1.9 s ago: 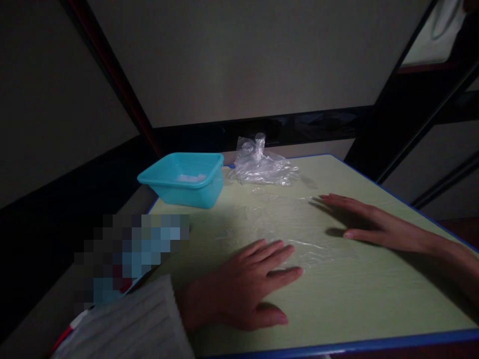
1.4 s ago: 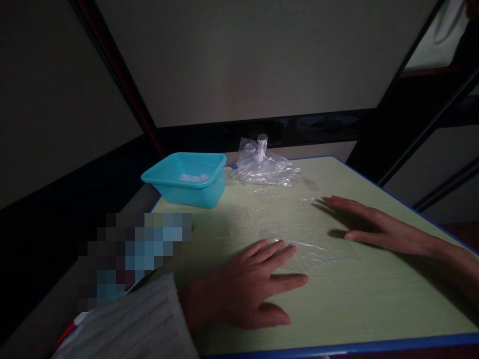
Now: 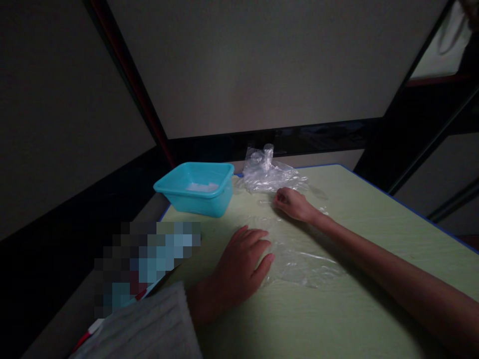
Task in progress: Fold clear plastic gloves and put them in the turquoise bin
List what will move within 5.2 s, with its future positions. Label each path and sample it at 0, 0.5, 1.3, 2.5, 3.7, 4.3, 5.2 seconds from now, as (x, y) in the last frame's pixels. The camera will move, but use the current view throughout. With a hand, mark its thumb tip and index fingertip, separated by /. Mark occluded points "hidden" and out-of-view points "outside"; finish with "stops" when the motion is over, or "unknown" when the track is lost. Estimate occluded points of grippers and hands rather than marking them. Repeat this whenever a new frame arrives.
left hand: (269, 254)/(275, 250) (266, 251)/(271, 236) (275, 254)/(276, 237) (273, 258)/(279, 242) (270, 257)/(278, 243) (270, 257)/(277, 244) (261, 242)/(265, 232)
right hand: (274, 202)/(275, 202) (282, 217)/(281, 220) (317, 214)/(304, 211) (304, 232)/(289, 216) (344, 219)/(319, 207) (342, 219)/(318, 208) (339, 220)/(316, 216)

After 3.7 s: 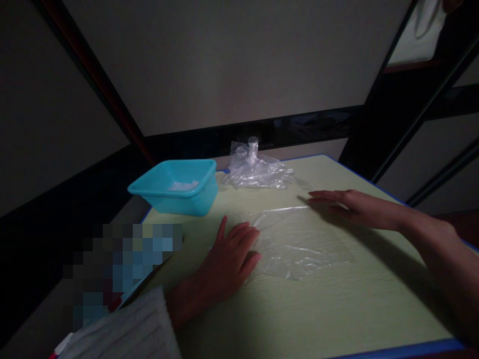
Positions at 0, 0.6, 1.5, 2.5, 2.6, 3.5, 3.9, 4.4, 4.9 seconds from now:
clear plastic glove: (288, 243) (288, 243) (284, 240) (282, 246) (283, 246) (288, 254) (290, 257) stops
left hand: (254, 253)/(262, 238) (254, 253)/(262, 239) (244, 239)/(249, 228) (263, 269)/(274, 254) (278, 299)/(291, 274) (283, 322)/(297, 293) (292, 344)/(306, 300) (290, 337)/(305, 298) (247, 248)/(256, 238)
right hand: (326, 209)/(303, 198) (325, 210)/(302, 200) (322, 210)/(300, 208) (309, 220)/(285, 213) (307, 217)/(286, 211) (310, 221)/(283, 215) (281, 237)/(261, 213) (285, 233)/(266, 211) (293, 222)/(274, 210)

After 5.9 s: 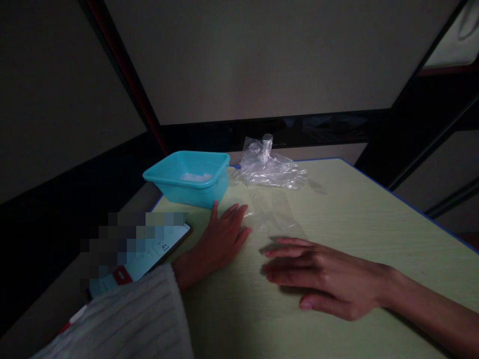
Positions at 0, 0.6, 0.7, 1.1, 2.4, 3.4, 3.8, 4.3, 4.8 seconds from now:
clear plastic glove: (272, 249) (277, 245) (277, 245) (279, 254) (277, 258) stops
left hand: (245, 228)/(248, 213) (288, 335)/(302, 284) (291, 345)/(305, 292) outside/(317, 325) outside/(324, 329) (266, 271)/(272, 231) (266, 271)/(271, 231) (266, 269)/(270, 228) (263, 258)/(270, 223)
right hand: (298, 317)/(265, 285) (300, 216)/(284, 209) (299, 217)/(283, 209) (296, 230)/(278, 223) (285, 267)/(264, 219) (290, 263)/(271, 221) (289, 264)/(270, 222) (291, 264)/(271, 219) (292, 262)/(272, 218)

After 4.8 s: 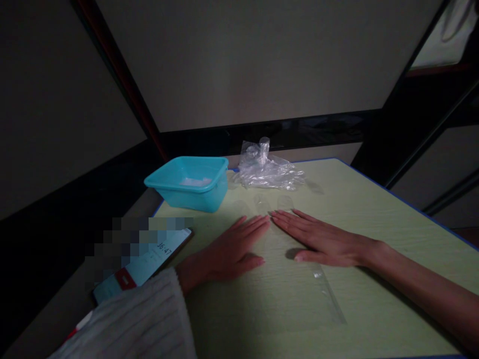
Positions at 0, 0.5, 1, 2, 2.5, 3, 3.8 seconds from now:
left hand: (264, 259)/(270, 224) (253, 238)/(265, 226) (258, 244)/(268, 228) (258, 243)/(266, 223) (261, 247)/(269, 222) (258, 231)/(265, 212) (252, 208)/(261, 197)
right hand: (292, 262)/(272, 219) (293, 259)/(272, 220) (289, 258)/(268, 224) (287, 255)/(269, 226) (286, 254)/(268, 225) (296, 221)/(277, 204) (300, 220)/(277, 188)

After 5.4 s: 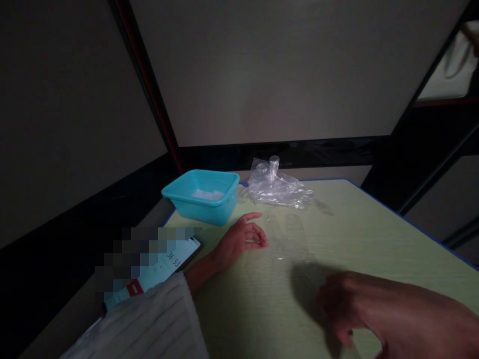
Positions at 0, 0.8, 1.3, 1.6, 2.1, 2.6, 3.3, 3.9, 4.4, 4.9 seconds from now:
clear plastic glove: (281, 275) (283, 270) (284, 267) (282, 252) (279, 243) (277, 235) stops
left hand: (250, 219)/(262, 217) (256, 234)/(263, 245) (253, 228)/(264, 252) (247, 225)/(262, 250) (262, 225)/(252, 233) (258, 220)/(250, 226) (261, 238)/(249, 222) (264, 250)/(252, 218) stops

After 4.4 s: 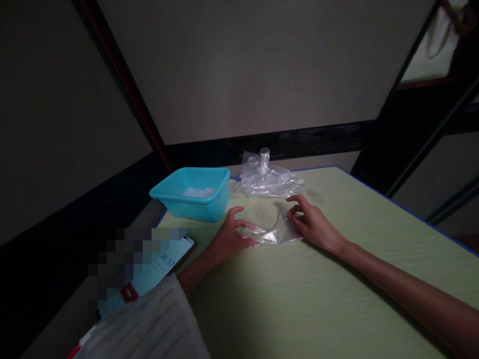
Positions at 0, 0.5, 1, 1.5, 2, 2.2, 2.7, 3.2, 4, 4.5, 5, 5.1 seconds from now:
clear plastic glove: (269, 224) (270, 226) (269, 226) (269, 226) (269, 230) (271, 238) stops
left hand: (259, 244)/(245, 213) (256, 244)/(244, 212) (251, 244)/(243, 211) (247, 243)/(238, 213) (247, 252)/(242, 218) (246, 261)/(245, 221) (246, 226)/(233, 209) (243, 225)/(231, 206) (266, 251)/(270, 225) (271, 256)/(260, 226) (270, 275)/(267, 242) (270, 274)/(267, 242)
right hand: (288, 216)/(285, 204) (288, 217)/(284, 205) (289, 220)/(280, 209) (290, 220)/(285, 211) (293, 223)/(284, 215) (297, 231)/(284, 217) (286, 214)/(286, 206) (288, 215)/(287, 205) (274, 243)/(261, 223) (280, 258)/(273, 222) (298, 255)/(285, 252) (302, 254)/(287, 255)

